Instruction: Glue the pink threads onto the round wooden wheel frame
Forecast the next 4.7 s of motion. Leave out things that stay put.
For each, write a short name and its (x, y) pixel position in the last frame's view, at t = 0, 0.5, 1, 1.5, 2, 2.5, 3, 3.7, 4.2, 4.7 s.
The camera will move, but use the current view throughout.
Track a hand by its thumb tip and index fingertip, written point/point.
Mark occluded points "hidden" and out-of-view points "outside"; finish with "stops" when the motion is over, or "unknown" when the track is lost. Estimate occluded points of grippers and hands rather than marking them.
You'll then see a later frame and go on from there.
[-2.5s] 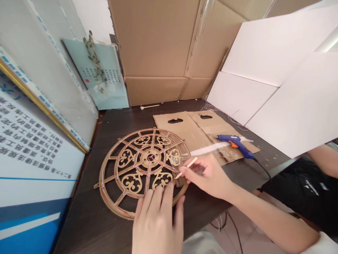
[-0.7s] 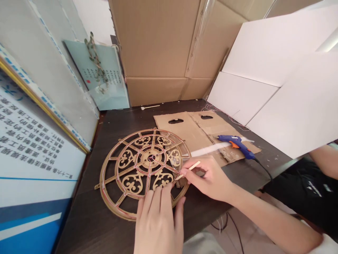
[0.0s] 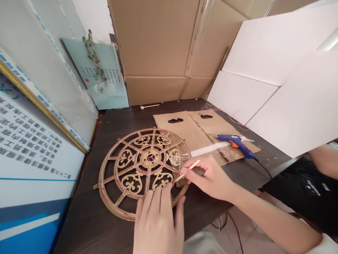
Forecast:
right hand: (181, 170)/(181, 178) (181, 170)/(182, 179) (182, 169)/(181, 177) (183, 168)/(182, 176) (182, 170)/(182, 177) (184, 173)/(183, 178) (177, 166)/(181, 175) stops

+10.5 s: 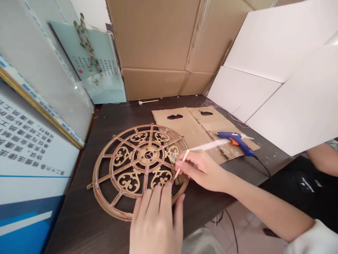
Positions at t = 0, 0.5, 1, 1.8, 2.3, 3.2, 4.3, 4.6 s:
thin wooden stick: (182, 164) (182, 164) (183, 162) (183, 162) (183, 164) (184, 162) (226, 186) (226, 190)
right hand: (175, 164)/(180, 173) (177, 162)/(182, 174) (178, 159)/(183, 171) (177, 161)/(180, 171) (176, 163)/(180, 174) (177, 159)/(182, 170) (220, 181)/(215, 186) (221, 184)/(215, 189)

